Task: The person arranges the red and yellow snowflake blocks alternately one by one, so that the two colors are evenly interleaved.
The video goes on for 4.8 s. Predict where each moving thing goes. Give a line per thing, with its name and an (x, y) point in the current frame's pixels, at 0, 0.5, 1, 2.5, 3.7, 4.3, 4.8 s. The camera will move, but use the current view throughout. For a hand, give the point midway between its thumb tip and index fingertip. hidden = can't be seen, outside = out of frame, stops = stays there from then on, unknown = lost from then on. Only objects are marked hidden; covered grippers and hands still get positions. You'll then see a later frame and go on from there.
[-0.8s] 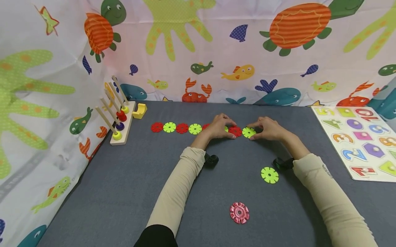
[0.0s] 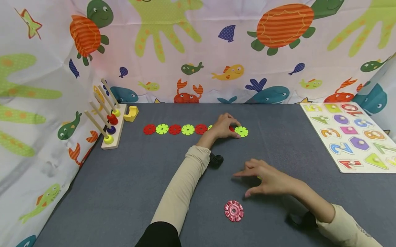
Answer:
red snowflake block: (234, 211) (234, 211) (233, 212) (247, 171) (255, 132) stops
left hand: (242, 132) (241, 131) (241, 131) (241, 131) (246, 131) (257, 132) (256, 132)
right hand: (240, 185) (234, 207) (233, 212) (248, 171) (256, 132) (262, 168) (261, 171)

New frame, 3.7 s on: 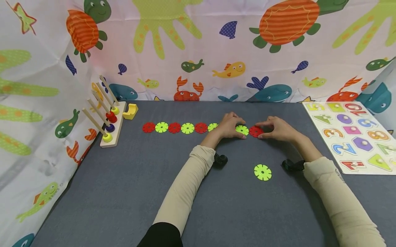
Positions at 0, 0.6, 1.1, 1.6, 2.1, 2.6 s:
yellow-green snowflake block: (262, 172) (262, 172) (263, 171) (263, 172) (271, 151) (273, 134)
left hand: (246, 130) (258, 131) stops
right hand: (257, 131) (263, 168) (262, 171) (263, 172) (270, 151) (273, 134)

